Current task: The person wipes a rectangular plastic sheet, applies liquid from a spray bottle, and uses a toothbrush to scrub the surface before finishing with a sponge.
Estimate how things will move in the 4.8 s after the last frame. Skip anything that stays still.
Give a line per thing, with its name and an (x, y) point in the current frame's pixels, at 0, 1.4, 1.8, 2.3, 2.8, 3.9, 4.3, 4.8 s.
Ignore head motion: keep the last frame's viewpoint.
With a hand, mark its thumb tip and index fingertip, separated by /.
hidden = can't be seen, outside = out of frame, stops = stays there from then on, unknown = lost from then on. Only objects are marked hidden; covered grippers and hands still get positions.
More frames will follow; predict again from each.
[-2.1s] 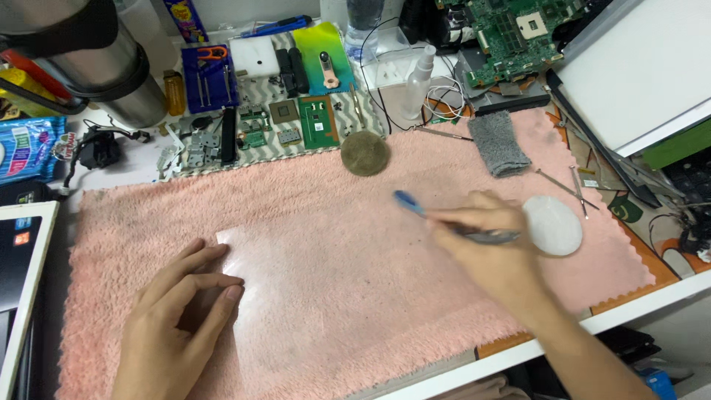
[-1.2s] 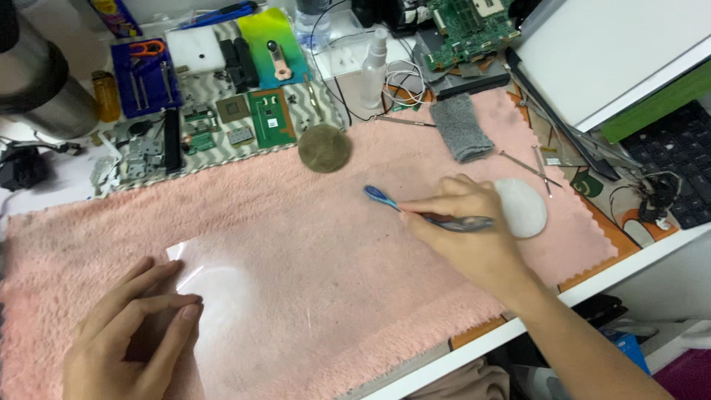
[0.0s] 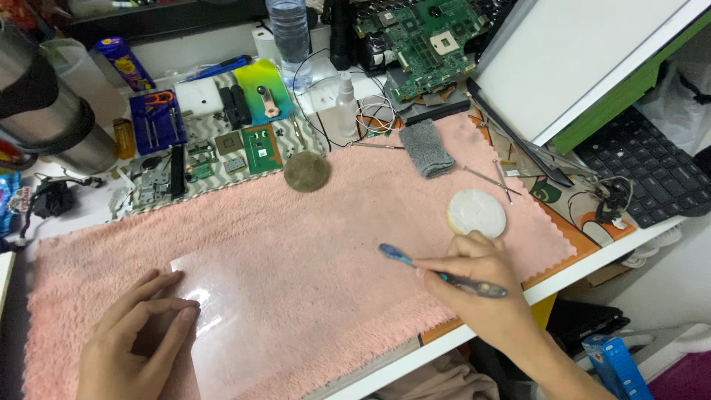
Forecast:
blue and grey toothbrush: (441, 276) (479, 302) (464, 290) (475, 260) (450, 221) (424, 203) (384, 243) (230, 322)
left hand: (188, 315)/(194, 310) (188, 313)/(189, 304) (191, 315)/(194, 309) (193, 313)/(195, 305) (195, 317)/(201, 312) (200, 320)/(189, 284) (204, 331)/(186, 279) (205, 337)/(157, 268)
right hand: (419, 275)/(411, 261) (450, 299)/(443, 282) (438, 288)/(429, 269) (451, 264)/(445, 249) (430, 222)/(423, 208) (404, 205)/(400, 189) (362, 240)/(353, 214) (211, 324)/(187, 300)

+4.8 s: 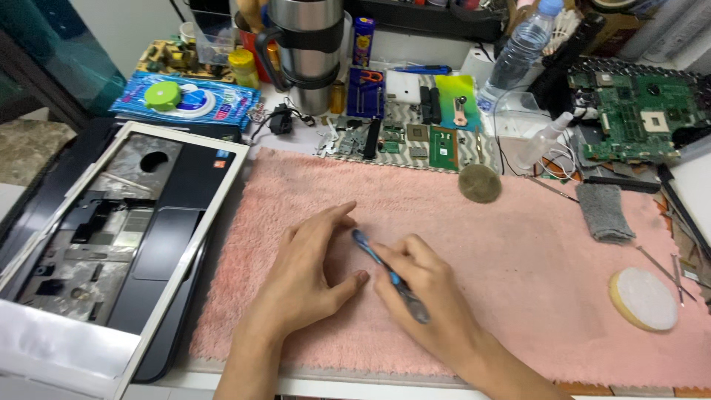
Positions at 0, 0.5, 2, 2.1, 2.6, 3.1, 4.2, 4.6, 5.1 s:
blue and grey toothbrush: (392, 277) (483, 271) (566, 283) (585, 281) (409, 322) (489, 322) (388, 354) (564, 322) (583, 332)
left hand: (361, 279)/(355, 206) (363, 281)/(358, 212) (366, 297)/(363, 228) (366, 295)/(363, 227) (371, 294)/(366, 226) (369, 296)/(370, 236) (365, 274)/(369, 255) (365, 275)/(370, 255) (370, 283)/(371, 254)
right hand: (377, 271)/(365, 242) (472, 269)/(456, 241) (553, 281)/(544, 251) (575, 277)/(568, 251) (394, 316)/(375, 279) (474, 309)/(458, 289) (376, 335)/(362, 307) (547, 310)/(537, 290) (557, 313)/(553, 292)

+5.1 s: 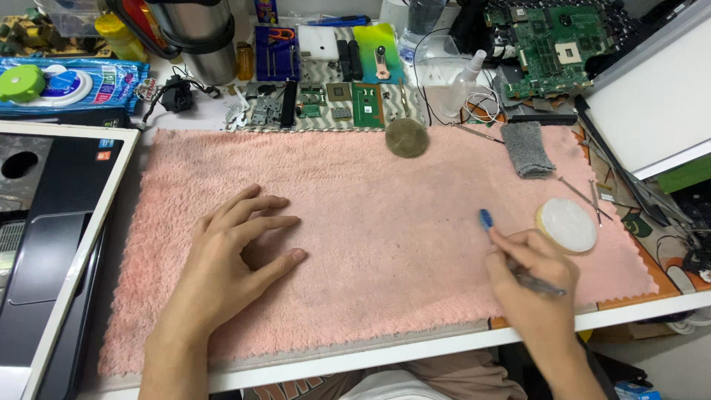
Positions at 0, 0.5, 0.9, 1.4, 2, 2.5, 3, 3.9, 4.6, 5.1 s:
blue and grey toothbrush: (513, 264) (327, 340) (449, 299) (540, 263) (483, 283) (354, 347) (562, 274) (522, 323) (562, 165) (528, 152)
left hand: (302, 256)/(301, 226) (301, 259)/(299, 226) (299, 259)/(298, 227) (311, 272)/(301, 224) (311, 262)/(298, 216) (310, 262)/(298, 214) (313, 264)/(298, 215) (310, 266)/(296, 213) (293, 251)/(289, 204) (293, 258)/(293, 212)
right hand: (490, 251)/(485, 232) (311, 324)/(298, 298) (429, 288)/(413, 269) (529, 251)/(521, 227) (466, 276)/(452, 248) (336, 332)/(320, 306) (538, 257)/(533, 233) (489, 298)/(476, 285) (535, 161)/(532, 167) (545, 157)/(544, 186)

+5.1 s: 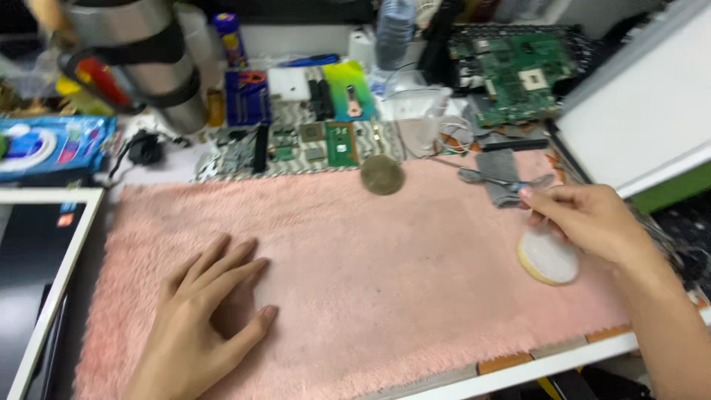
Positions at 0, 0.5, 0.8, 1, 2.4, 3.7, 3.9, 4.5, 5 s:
round olive-green sponge: (381, 174) (386, 172) (358, 180) (296, 224) (316, 243) (314, 280) (253, 285) (396, 254) (439, 245)
left hand: (271, 314)/(269, 264) (262, 291)/(262, 272) (258, 286)/(259, 271) (258, 284)/(245, 277) (258, 290)/(249, 256) (261, 331)/(248, 240) (256, 332)/(244, 236) (253, 335)/(244, 237) (259, 320)/(239, 228)
right hand: (523, 190)/(526, 218) (375, 198)/(380, 149) (356, 219)/(352, 149) (307, 263)/(301, 225) (312, 269)/(290, 252) (316, 311)/(288, 287) (257, 315)/(232, 294) (400, 287)/(370, 261) (447, 275)/(424, 238)

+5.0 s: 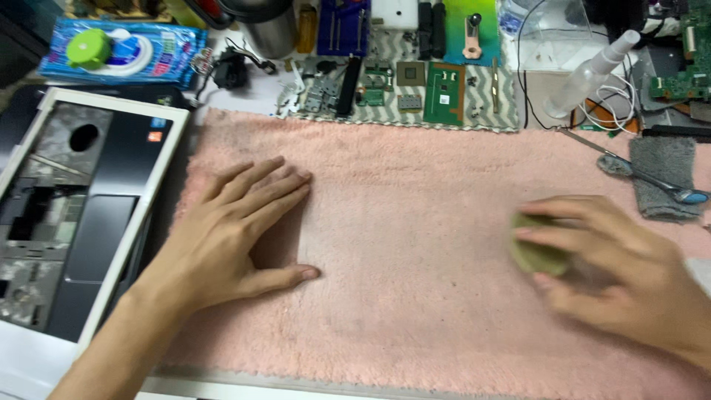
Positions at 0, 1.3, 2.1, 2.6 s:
round olive-green sponge: (540, 244) (570, 271) (398, 305) (557, 298)
left hand: (316, 279)/(310, 178) (305, 292)/(319, 201) (314, 246)/(313, 197) (308, 239)/(313, 211)
right hand: (541, 283)/(524, 234) (560, 307)/(542, 260) (392, 339)/(370, 312) (554, 325)/(535, 286)

